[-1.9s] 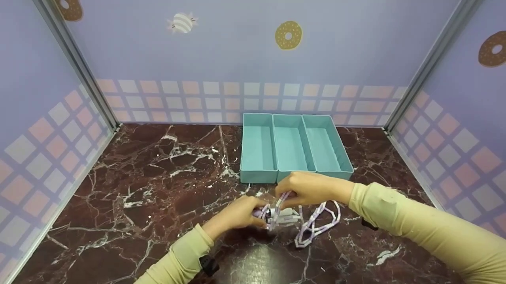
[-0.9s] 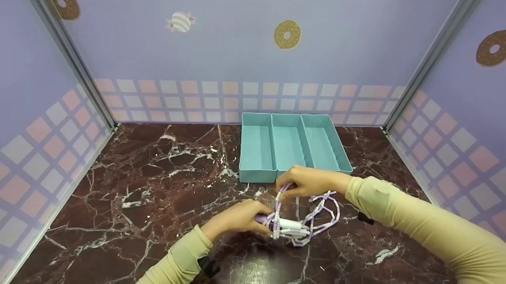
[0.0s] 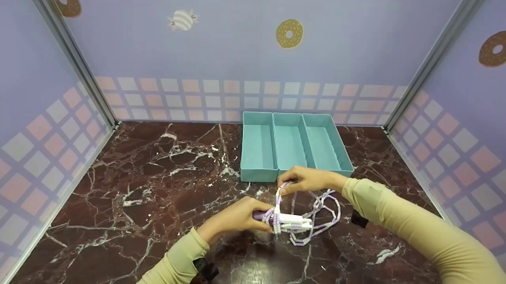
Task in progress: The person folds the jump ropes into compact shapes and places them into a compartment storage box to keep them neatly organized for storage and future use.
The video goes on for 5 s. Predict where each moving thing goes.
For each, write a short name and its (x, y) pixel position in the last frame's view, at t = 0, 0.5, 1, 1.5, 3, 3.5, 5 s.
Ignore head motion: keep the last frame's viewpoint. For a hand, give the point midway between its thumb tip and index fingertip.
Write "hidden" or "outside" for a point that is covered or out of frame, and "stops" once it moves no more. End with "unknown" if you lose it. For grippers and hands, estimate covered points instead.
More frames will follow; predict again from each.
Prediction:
purple and white beaded jump rope: (281, 220) (277, 205) (277, 196) (276, 194) (257, 177) (255, 175) (252, 174)
left hand: (273, 222) (271, 206) (271, 193) (270, 184) (255, 174) (252, 172) (248, 172)
right hand: (279, 191) (277, 183) (278, 181) (278, 181) (271, 194) (272, 198) (274, 204)

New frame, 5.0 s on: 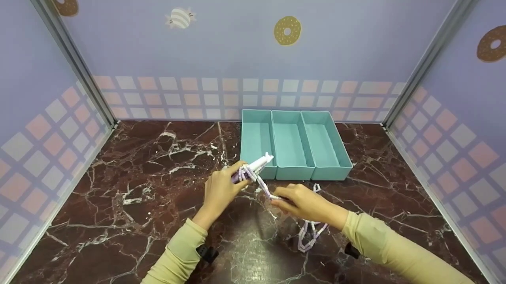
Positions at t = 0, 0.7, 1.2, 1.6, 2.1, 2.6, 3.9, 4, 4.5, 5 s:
purple and white beaded jump rope: (251, 171) (251, 178) (260, 196) (266, 208) (271, 218) (276, 223) (279, 206) (279, 205) (275, 199) (270, 190)
left hand: (246, 169) (245, 176) (252, 193) (260, 202) (263, 212) (265, 222) (270, 195) (271, 193) (270, 195) (264, 186)
right hand: (273, 201) (271, 206) (269, 204) (272, 201) (269, 188) (268, 179) (269, 175) (268, 177) (265, 183) (268, 185)

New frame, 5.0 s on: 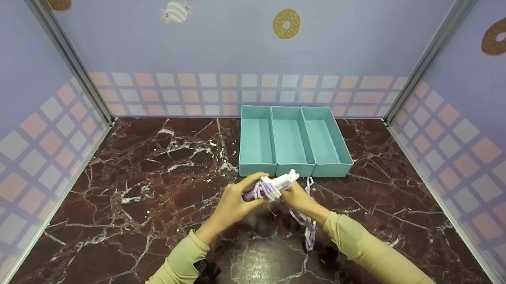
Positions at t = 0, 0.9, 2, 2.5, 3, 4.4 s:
purple and white beaded jump rope: (270, 188) (262, 177) (256, 172) (257, 173) (259, 180) (277, 214)
left hand: (264, 185) (256, 173) (248, 170) (249, 169) (250, 176) (270, 206)
right hand: (268, 183) (265, 190) (265, 205) (266, 204) (272, 201) (281, 181)

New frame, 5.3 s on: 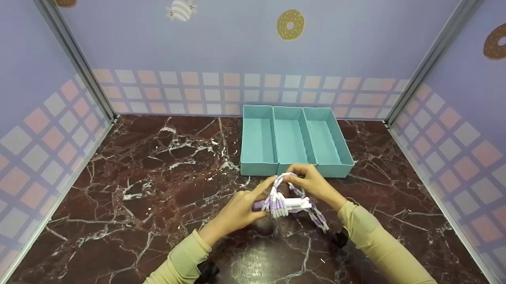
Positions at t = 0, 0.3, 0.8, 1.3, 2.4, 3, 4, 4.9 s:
purple and white beaded jump rope: (279, 205) (279, 203) (277, 196) (272, 185) (258, 168) (256, 169) (254, 168) (259, 176)
left hand: (270, 192) (270, 191) (271, 189) (267, 182) (251, 165) (249, 166) (247, 167) (251, 171)
right hand: (281, 176) (281, 177) (278, 179) (279, 180) (275, 193) (277, 202) (286, 207) (283, 200)

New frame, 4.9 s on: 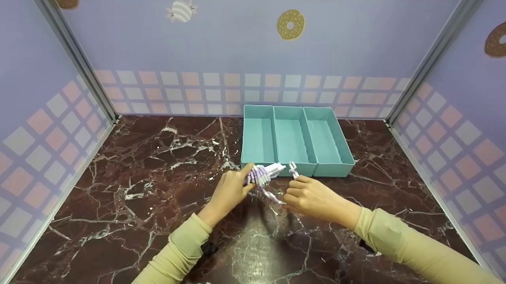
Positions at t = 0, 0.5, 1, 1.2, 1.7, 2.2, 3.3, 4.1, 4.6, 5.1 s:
purple and white beaded jump rope: (259, 175) (271, 190) (280, 206) (282, 210) (285, 218) (287, 218) (286, 212) (283, 199) (280, 195) (276, 183)
left hand: (251, 171) (263, 184) (272, 196) (274, 201) (277, 210) (280, 208) (280, 203) (276, 193) (274, 188) (271, 179)

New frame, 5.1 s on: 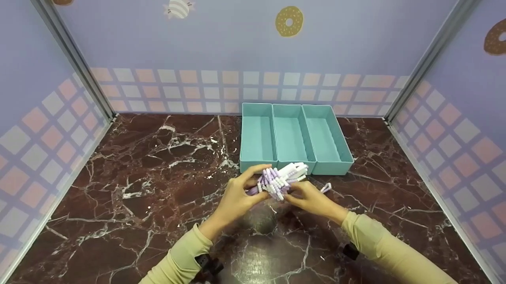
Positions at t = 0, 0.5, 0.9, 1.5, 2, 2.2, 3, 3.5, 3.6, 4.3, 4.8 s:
purple and white beaded jump rope: (275, 181) (270, 178) (268, 176) (268, 180) (271, 187) (272, 191) (277, 227) (280, 236) (281, 236) (284, 232) (285, 229)
left hand: (270, 178) (263, 174) (259, 171) (260, 175) (263, 181) (264, 184) (274, 216) (272, 228) (273, 228) (277, 219) (276, 207)
right hand: (279, 190) (279, 193) (279, 195) (280, 200) (282, 202) (284, 203) (280, 221) (283, 221) (283, 219) (284, 206) (286, 202)

